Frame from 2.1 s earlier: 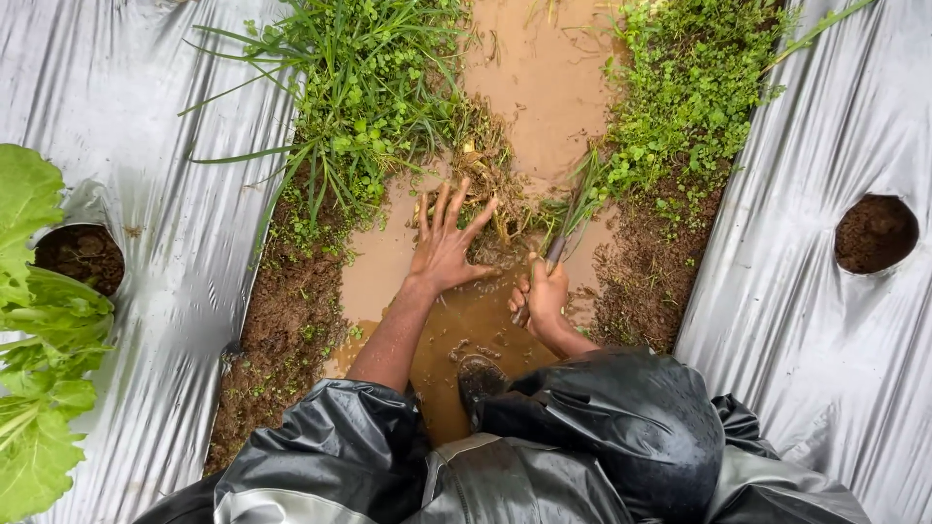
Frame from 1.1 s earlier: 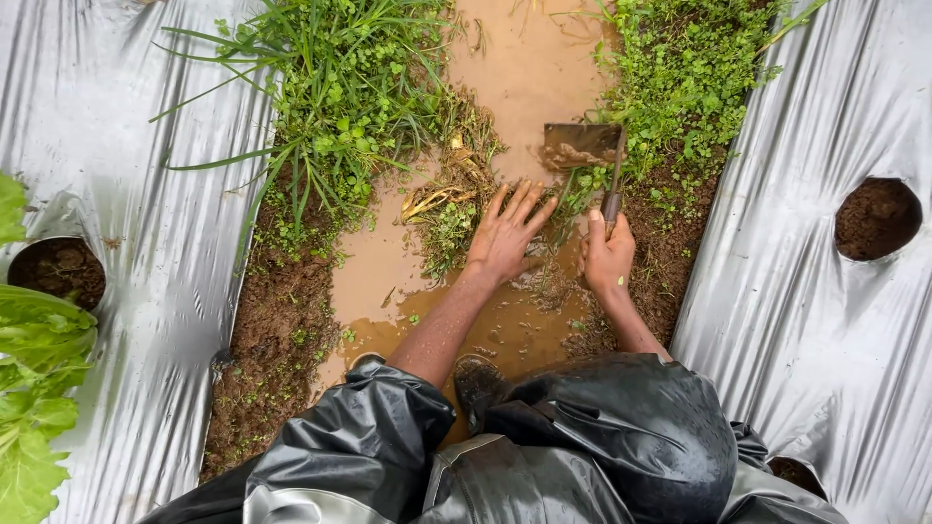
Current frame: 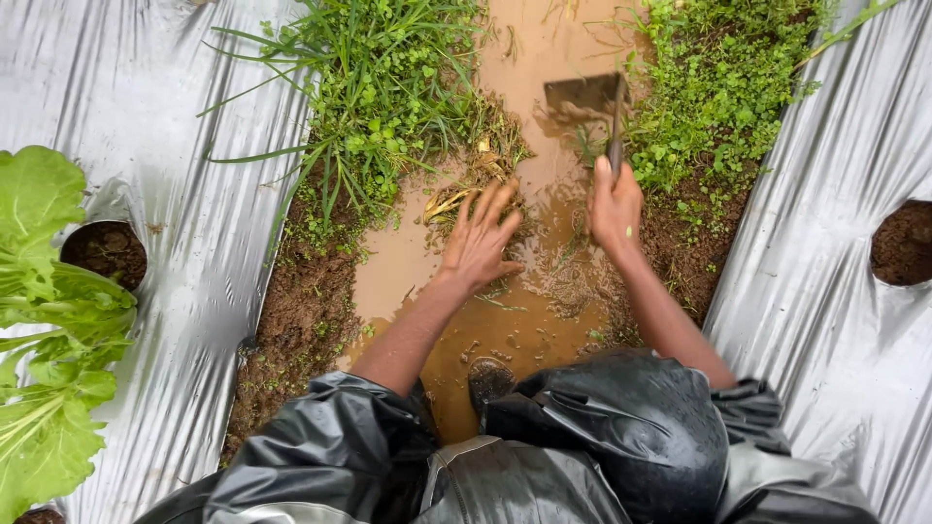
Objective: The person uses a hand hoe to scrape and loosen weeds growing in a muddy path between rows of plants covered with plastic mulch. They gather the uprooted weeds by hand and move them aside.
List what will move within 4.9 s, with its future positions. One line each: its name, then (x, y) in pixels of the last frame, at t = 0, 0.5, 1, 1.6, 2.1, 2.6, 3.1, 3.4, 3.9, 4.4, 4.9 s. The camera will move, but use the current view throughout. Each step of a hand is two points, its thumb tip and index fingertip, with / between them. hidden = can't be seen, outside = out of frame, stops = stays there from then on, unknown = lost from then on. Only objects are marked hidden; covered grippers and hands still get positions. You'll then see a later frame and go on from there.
hand hoe: (612, 114) (548, 89) (534, 81) (553, 129) (544, 136) (532, 200) (543, 158) (556, 69) (504, 81) (507, 104) (513, 143)
clump of muddy uprooted weeds: (481, 196) (490, 197) (495, 192) (495, 200) (499, 191) (486, 207) (501, 204) (504, 205) (497, 211) (487, 207) (489, 204)
left hand: (522, 265)/(511, 217) (472, 250)/(479, 179) (463, 244)/(481, 181) (462, 241)/(482, 180) (465, 238)/(486, 177) (472, 221)/(525, 174) (510, 243)/(493, 169) (501, 239)/(496, 173) (494, 246)/(496, 186) (483, 239)/(492, 188) (484, 241)/(496, 189)
right hand: (606, 158)/(597, 175) (549, 125)/(541, 149) (538, 112)/(535, 141) (552, 149)/(545, 177) (544, 178)/(533, 201) (524, 236)/(528, 250) (562, 205)/(563, 218) (561, 109)/(554, 135) (508, 115)/(504, 151) (505, 135)/(513, 166) (518, 169)/(516, 196)

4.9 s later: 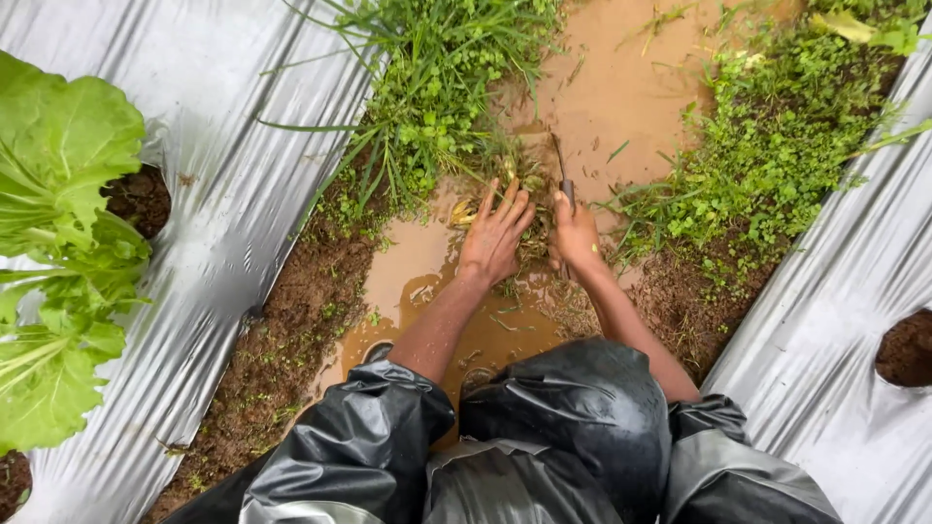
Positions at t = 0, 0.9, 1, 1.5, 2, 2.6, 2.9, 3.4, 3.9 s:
hand hoe: (561, 167) (598, 191) (593, 155) (593, 151) (600, 169) (639, 175) (640, 211) (590, 272) (593, 208)
clump of muddy uprooted weeds: (517, 218) (539, 223) (539, 217) (536, 224) (534, 226) (538, 234) (540, 236) (535, 249) (528, 256)
left hand: (507, 256)/(530, 208) (522, 269)/(521, 197) (517, 268)/(522, 203) (515, 270)/(529, 220) (520, 273)/(527, 224) (520, 276)/(533, 219) (529, 306)/(534, 229) (514, 295)/(533, 239) (522, 330)/(527, 252)
right hand: (559, 195)/(550, 220) (589, 236)/(578, 247) (592, 198)/(580, 215) (594, 178)/(581, 200) (589, 207)/(574, 227) (625, 221)/(610, 237) (618, 242)/(598, 255) (572, 289)/(565, 308) (614, 246)/(628, 254)

